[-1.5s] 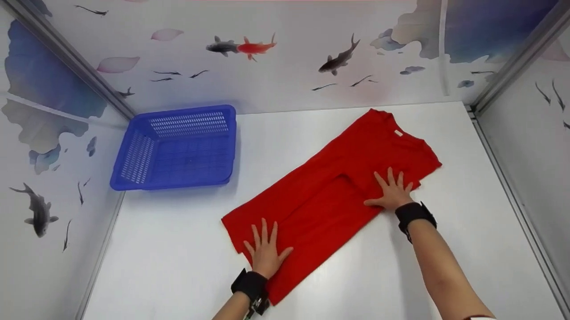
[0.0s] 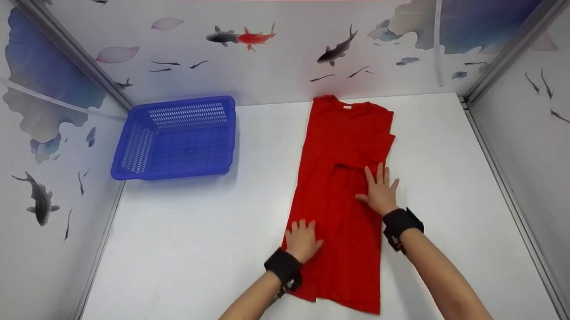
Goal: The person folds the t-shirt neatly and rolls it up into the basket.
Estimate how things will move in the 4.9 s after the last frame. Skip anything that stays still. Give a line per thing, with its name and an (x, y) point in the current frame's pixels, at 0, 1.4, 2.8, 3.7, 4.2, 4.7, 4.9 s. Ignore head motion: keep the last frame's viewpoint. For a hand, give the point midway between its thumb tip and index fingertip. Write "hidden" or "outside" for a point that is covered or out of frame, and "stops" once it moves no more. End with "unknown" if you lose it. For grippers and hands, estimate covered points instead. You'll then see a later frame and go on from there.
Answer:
red t-shirt: (343, 200) (348, 191) (347, 192) (346, 178) stops
right hand: (366, 185) (368, 196) (399, 274) (398, 233) (390, 216) (399, 215) (401, 230)

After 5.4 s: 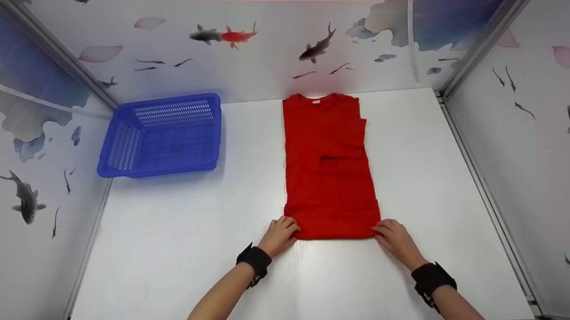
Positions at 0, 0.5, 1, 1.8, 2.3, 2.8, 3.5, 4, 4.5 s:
left hand: (302, 235) (299, 247) (298, 222) (296, 193) (296, 201) (298, 221) (297, 230) (292, 198) (291, 184)
right hand: (376, 233) (380, 246) (381, 220) (373, 193) (373, 201) (374, 221) (381, 228) (376, 190) (367, 176)

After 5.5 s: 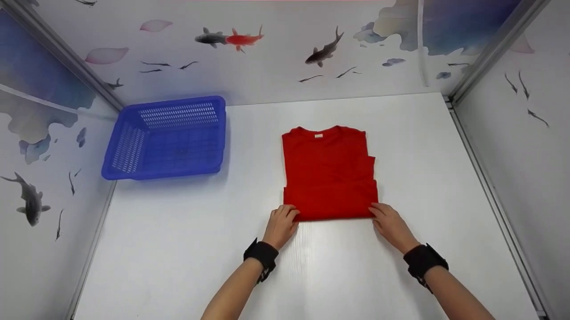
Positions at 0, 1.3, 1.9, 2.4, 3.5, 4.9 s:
red t-shirt: (329, 175) (328, 184) (328, 182) (327, 182) (327, 184) (326, 192)
left hand: (303, 217) (295, 193) (296, 179) (296, 178) (294, 207) (290, 175)
right hand: (375, 214) (376, 193) (367, 176) (372, 177) (368, 205) (364, 174)

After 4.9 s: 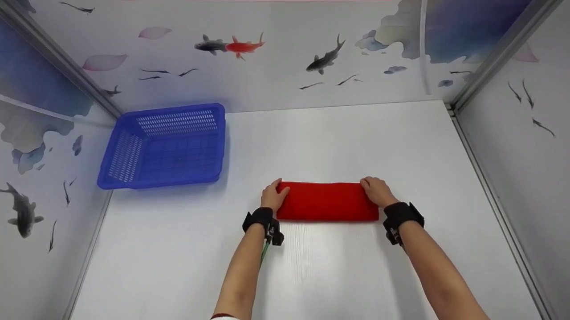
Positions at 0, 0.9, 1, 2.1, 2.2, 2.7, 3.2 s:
red t-shirt: (327, 202) (326, 201) (326, 201) (279, 166) (266, 161) (199, 146) (166, 155)
left hand: (290, 183) (293, 203) (291, 201) (238, 166) (225, 161) (160, 147) (135, 154)
right hand: (366, 183) (372, 199) (370, 199) (324, 163) (313, 158) (244, 144) (204, 150)

